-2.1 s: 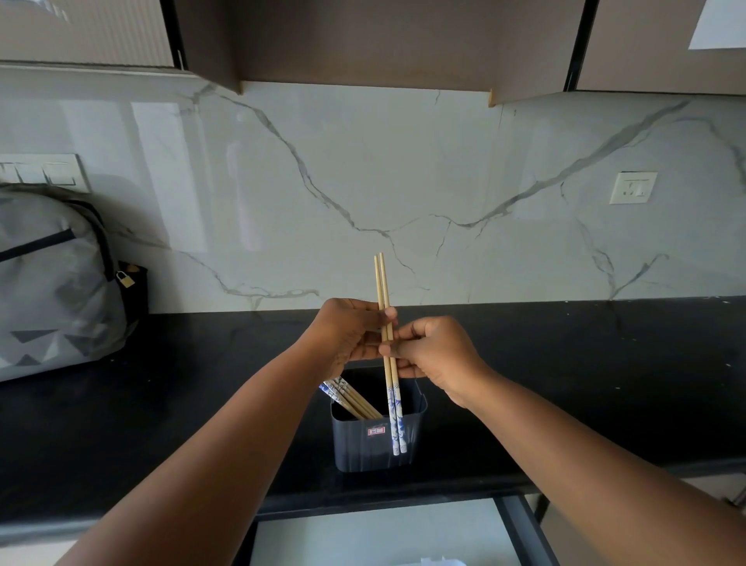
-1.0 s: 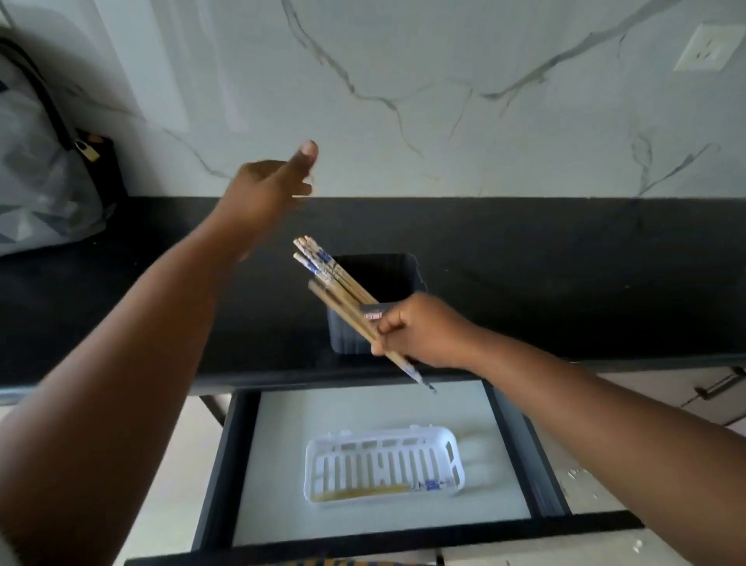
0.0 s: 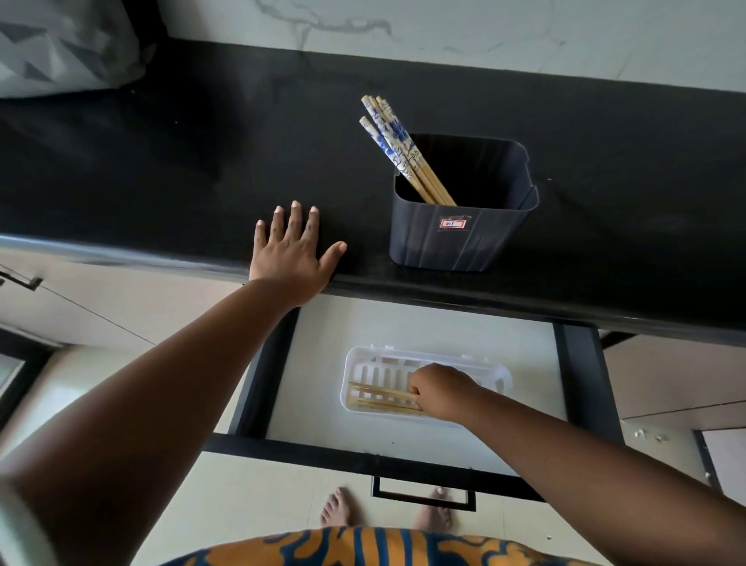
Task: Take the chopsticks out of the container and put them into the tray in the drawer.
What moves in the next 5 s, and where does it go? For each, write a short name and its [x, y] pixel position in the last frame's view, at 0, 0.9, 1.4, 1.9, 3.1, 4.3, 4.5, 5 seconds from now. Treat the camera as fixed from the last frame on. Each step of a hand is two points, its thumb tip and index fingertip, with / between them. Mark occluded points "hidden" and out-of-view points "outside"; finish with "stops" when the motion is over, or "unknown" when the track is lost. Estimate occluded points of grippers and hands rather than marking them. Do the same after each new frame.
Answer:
pair of wooden chopsticks with blue-white ends: hidden hidden hidden hidden outside outside [547, 41] [527, 60]
left hand: [339, 243]/[312, 207] [339, 242]/[310, 207] [350, 240]/[327, 196] [375, 204]/[356, 144] outside outside outside outside
right hand: [433, 394]/[429, 401] [429, 385]/[411, 364] [407, 285]/[410, 276] [451, 170]/[448, 159] outside outside [595, 62]/[570, 26] [573, 17]/[521, 36]

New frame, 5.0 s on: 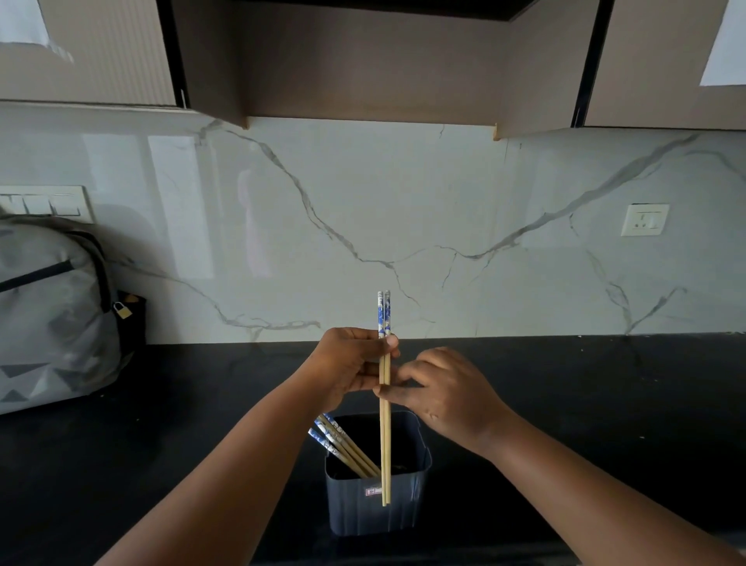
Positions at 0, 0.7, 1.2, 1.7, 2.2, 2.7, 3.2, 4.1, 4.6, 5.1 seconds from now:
pair of wooden chopsticks with blue-white ends: [385, 397] [394, 345] [381, 413] [383, 423] [385, 422] [382, 441] outside outside outside outside
left hand: [399, 340]/[396, 350] [372, 320]/[366, 334] [385, 330]/[383, 333] [388, 343]/[387, 345] [384, 344]/[384, 347] [346, 337]/[351, 340] [254, 455]/[243, 437] [285, 518]/[267, 486] stops
right hand: [398, 382]/[378, 385] [379, 341]/[377, 336] [368, 389]/[368, 389] [371, 394]/[369, 396] [371, 401]/[369, 398] [372, 435]/[368, 427] outside outside outside outside

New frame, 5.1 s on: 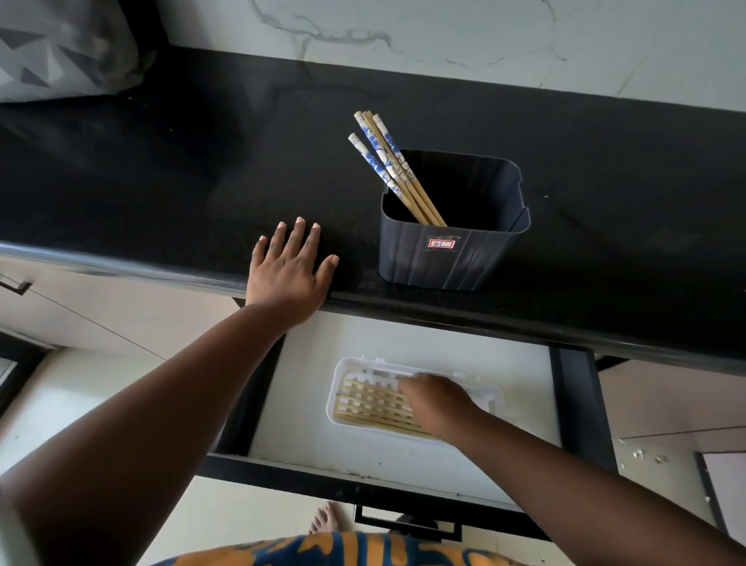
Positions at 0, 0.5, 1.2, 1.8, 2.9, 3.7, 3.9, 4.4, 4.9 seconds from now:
pair of wooden chopsticks with blue-white ends: hidden hidden [418, 189] [418, 191] [430, 178] outside [527, 16] outside [522, 35]
left hand: [330, 254]/[312, 222] [330, 255]/[311, 223] [330, 255]/[312, 223] [329, 255]/[312, 223] [329, 253]/[312, 224] [476, 24]/[536, 10] [476, 49]/[518, 55] outside outside
right hand: [424, 401]/[411, 396] [431, 155]/[431, 151] [420, 210]/[416, 207] [426, 201]/[437, 211] [434, 195]/[457, 199] outside outside outside [525, 30]/[521, 21]

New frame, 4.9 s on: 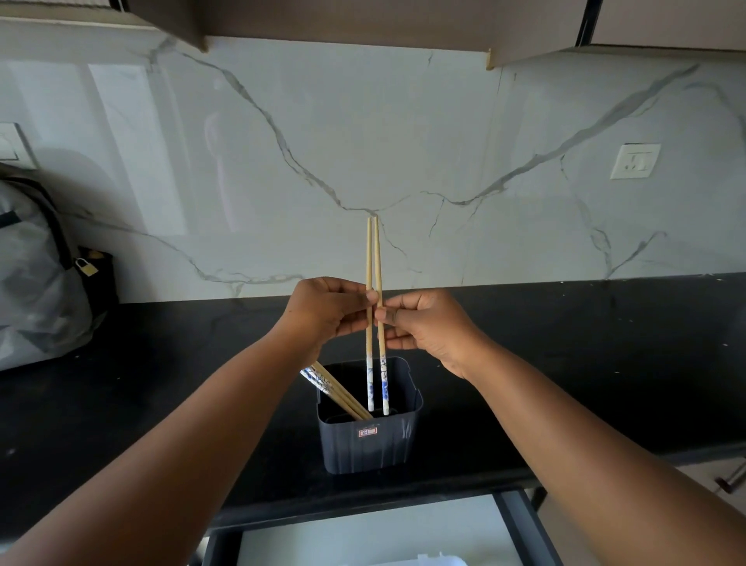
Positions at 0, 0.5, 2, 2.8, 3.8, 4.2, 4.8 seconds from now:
pair of wooden chopsticks with blue-white ends: [375, 315] [370, 322] [375, 508] outside outside hidden hidden
left hand: [377, 294]/[372, 296] [376, 304]/[371, 299] [258, 363]/[251, 378] [287, 443]/[263, 417] stops
right hand: [376, 312]/[372, 310] [368, 320]/[365, 319] [382, 520]/[371, 510] outside outside [343, 385]/[336, 384] [348, 399]/[343, 396]

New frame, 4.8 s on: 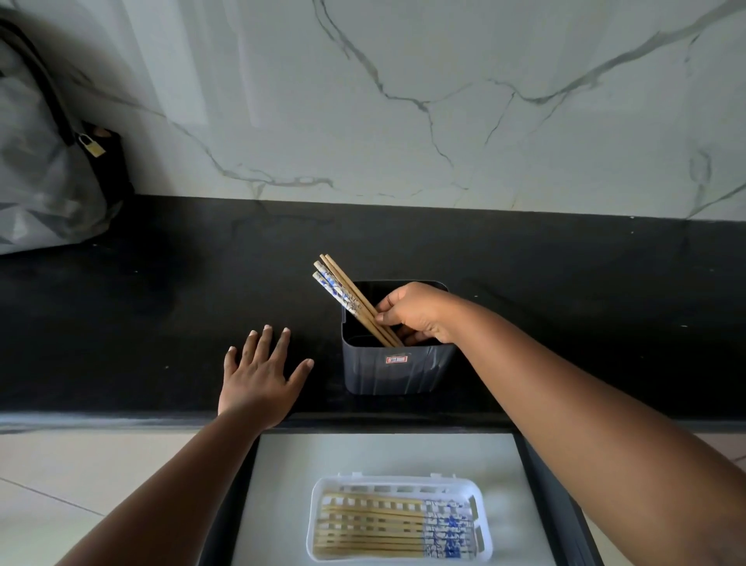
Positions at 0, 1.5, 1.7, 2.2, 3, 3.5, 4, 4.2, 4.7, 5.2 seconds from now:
pair of wooden chopsticks with blue-white ends: [369, 308] [406, 239] [396, 245] [410, 253] [409, 261] [410, 310] [392, 478] [396, 519] [391, 535] [394, 512]
left hand: [306, 358]/[283, 326] [332, 168]/[327, 153] [407, 152]/[399, 151] [421, 184]/[417, 183] [411, 196]/[411, 194] [407, 251]/[410, 249] [301, 297]/[291, 275] [303, 358]/[280, 327] [303, 370]/[280, 334] [304, 369]/[280, 333]
right hand: [375, 321]/[371, 318] [393, 234]/[392, 225] [379, 238]/[378, 230] [401, 239]/[397, 237] [407, 242]/[410, 240] [398, 302]/[407, 293] [392, 486]/[392, 484] [401, 520]/[403, 523] [399, 538]/[397, 545] [401, 509]/[395, 519]

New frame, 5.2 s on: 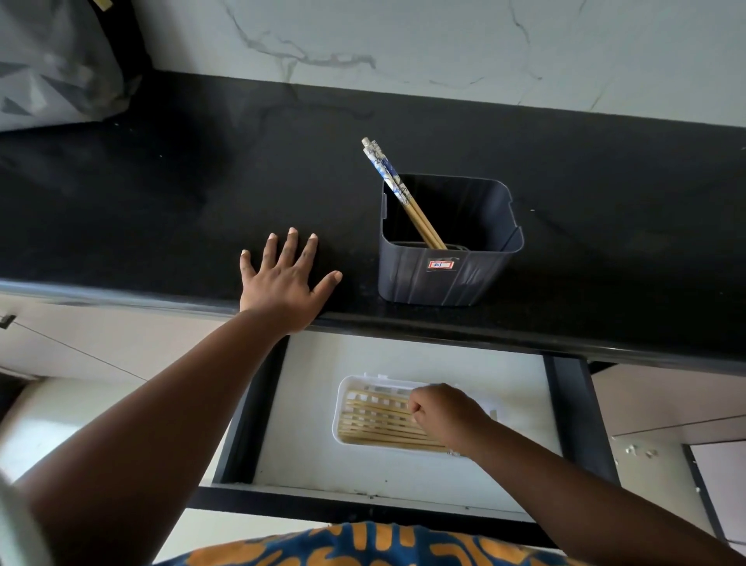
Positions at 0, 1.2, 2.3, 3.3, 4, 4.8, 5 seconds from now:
pair of wooden chopsticks with blue-white ends: [410, 203] [409, 211] [495, 112] [509, 47] [470, 189] [407, 418] [408, 428]
left hand: [337, 271]/[312, 233] [336, 272]/[311, 232] [318, 176]/[312, 155] outside [508, 30]/[461, 88] [335, 255]/[303, 223] [336, 255]/[305, 222]
right hand: [424, 412]/[417, 419] [402, 219]/[410, 214] [495, 73]/[494, 67] outside [462, 191]/[463, 184] [427, 420]/[427, 431] [423, 425]/[417, 434]

